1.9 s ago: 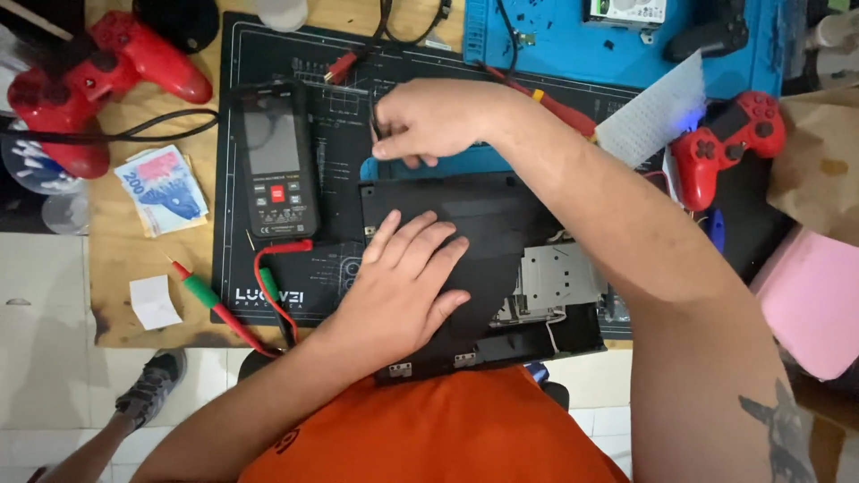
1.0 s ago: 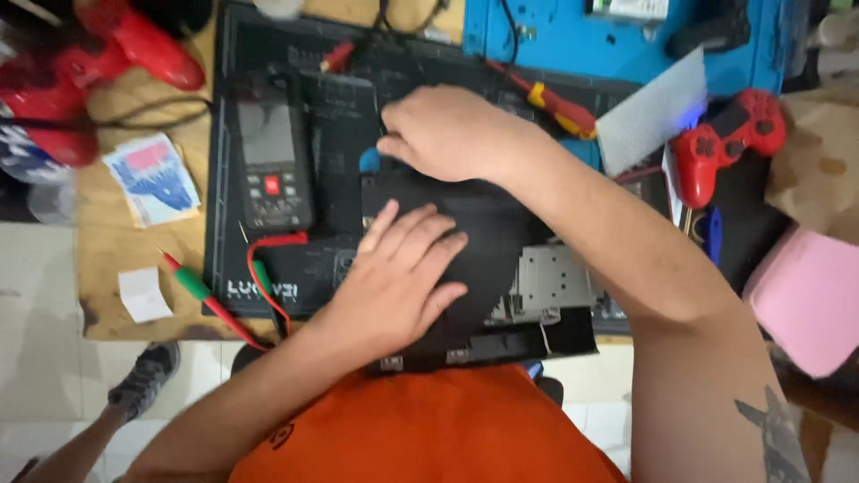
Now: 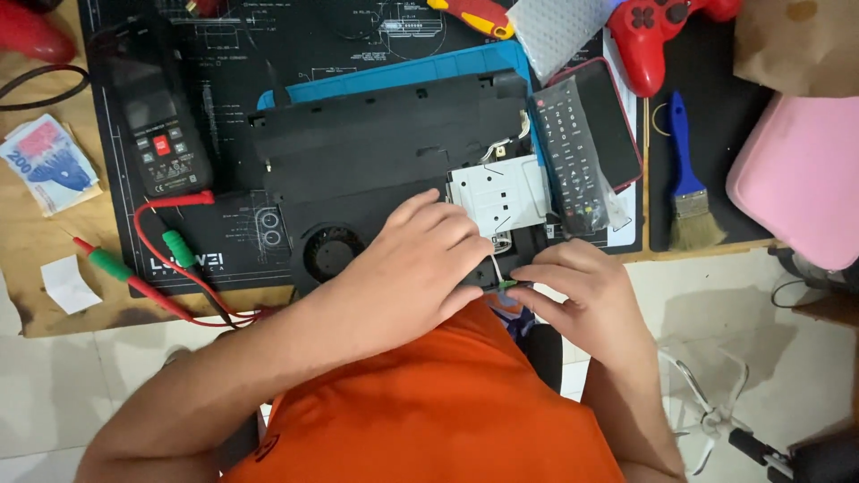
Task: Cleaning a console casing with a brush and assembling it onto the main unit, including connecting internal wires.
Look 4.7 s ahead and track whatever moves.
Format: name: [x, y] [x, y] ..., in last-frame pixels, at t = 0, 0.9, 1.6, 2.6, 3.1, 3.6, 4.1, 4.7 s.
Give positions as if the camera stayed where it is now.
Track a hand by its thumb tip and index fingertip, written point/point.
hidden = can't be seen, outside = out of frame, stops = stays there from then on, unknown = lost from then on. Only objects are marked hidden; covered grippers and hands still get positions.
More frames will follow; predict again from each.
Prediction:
small green circuit board: [507, 284] [508, 276] [507, 271] [518, 253] [519, 246] [516, 252] [514, 249] [511, 240]
white ribbon cable with blue tip: [497, 268] hidden hidden [507, 258] [507, 244] [506, 248] [500, 252] [503, 245]
left hand: [481, 294]/[488, 258] [506, 280]/[505, 276] [507, 278]/[496, 272] [509, 288]/[511, 253] [503, 247]/[484, 269] [502, 254]/[488, 266] [511, 264]/[495, 250] [496, 245]/[488, 259]
right hand: [510, 292]/[516, 276] [509, 283]/[518, 274] [516, 271]/[517, 265] [527, 253]/[530, 250] [523, 252]/[528, 254] [513, 255]/[515, 245] [513, 254]/[512, 246] [516, 247]/[513, 230]

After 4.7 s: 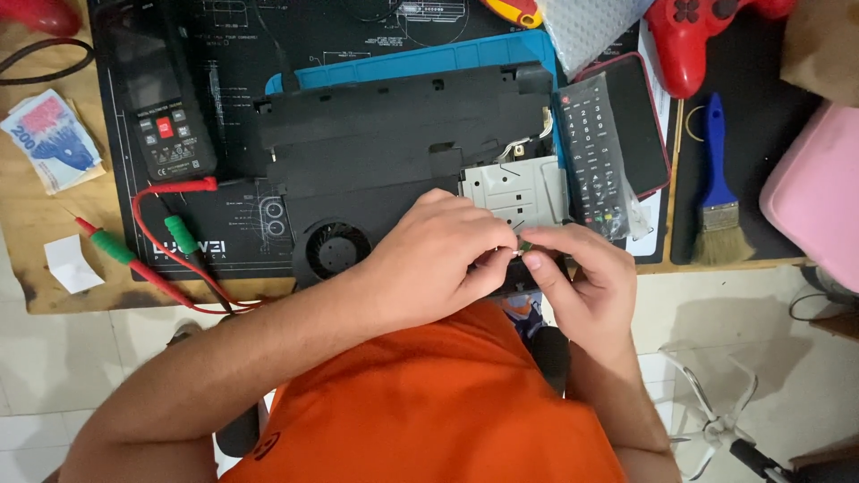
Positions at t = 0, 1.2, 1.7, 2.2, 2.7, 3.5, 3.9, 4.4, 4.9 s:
left hand: [509, 252]/[498, 266] [508, 251]/[489, 270] stops
right hand: [530, 254]/[528, 236] [515, 266]/[522, 235] [515, 260]/[523, 239] [510, 263]/[516, 243] [515, 262]/[526, 240] [510, 262]/[517, 243] [512, 258]/[520, 238] stops

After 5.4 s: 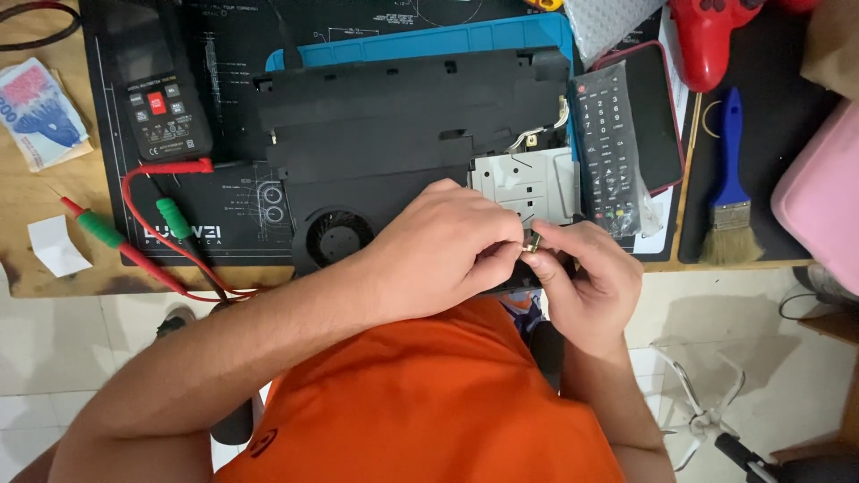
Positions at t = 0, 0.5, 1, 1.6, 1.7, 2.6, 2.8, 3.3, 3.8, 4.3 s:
small green circuit board: [532, 240] [531, 242] [537, 242] [704, 229] [691, 232] [657, 239] [655, 241] stops
left hand: [513, 244]/[487, 267] [513, 243]/[490, 268] [525, 243]/[507, 259] [523, 249]/[520, 253] [521, 249]/[519, 253] [522, 247]/[523, 258] [523, 246]/[515, 265] [519, 246]/[502, 270] stops
right hand: [529, 251]/[537, 229] [527, 252]/[535, 231] [532, 252]/[540, 230] [699, 233]/[720, 212] [687, 238]/[702, 213] [671, 241]/[679, 220] [644, 252]/[646, 243] [538, 242]/[531, 240] [537, 238]/[532, 241] [535, 235]/[531, 240]

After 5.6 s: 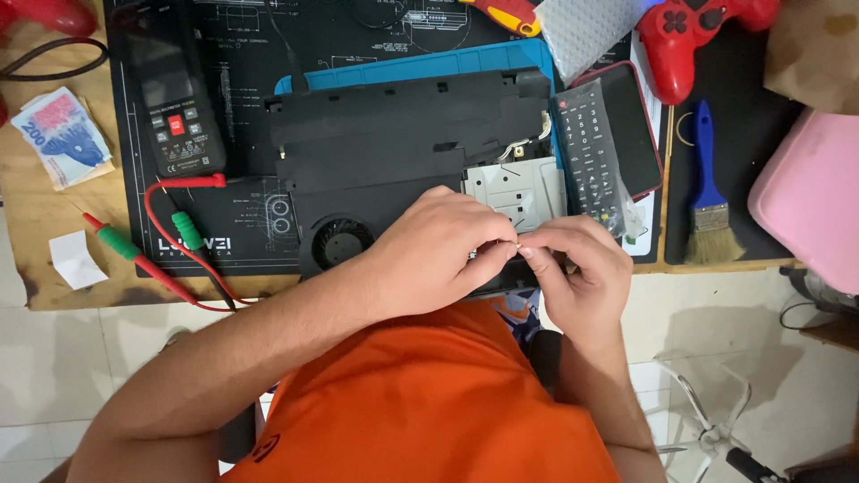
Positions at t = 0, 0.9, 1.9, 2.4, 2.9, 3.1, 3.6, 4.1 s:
left hand: [507, 241]/[493, 265] [507, 242]/[493, 266] [507, 239]/[491, 268] [507, 241]/[491, 268] [506, 250]/[509, 254] [509, 247]/[512, 248] [506, 248]/[504, 254] [506, 263]/[507, 262]
right hand: [523, 235]/[520, 239] [525, 235]/[521, 240] [524, 236]/[522, 240] [526, 236]/[522, 240] [546, 241]/[546, 231] [523, 257]/[526, 245] [514, 247]/[521, 246] [513, 249]/[512, 259]

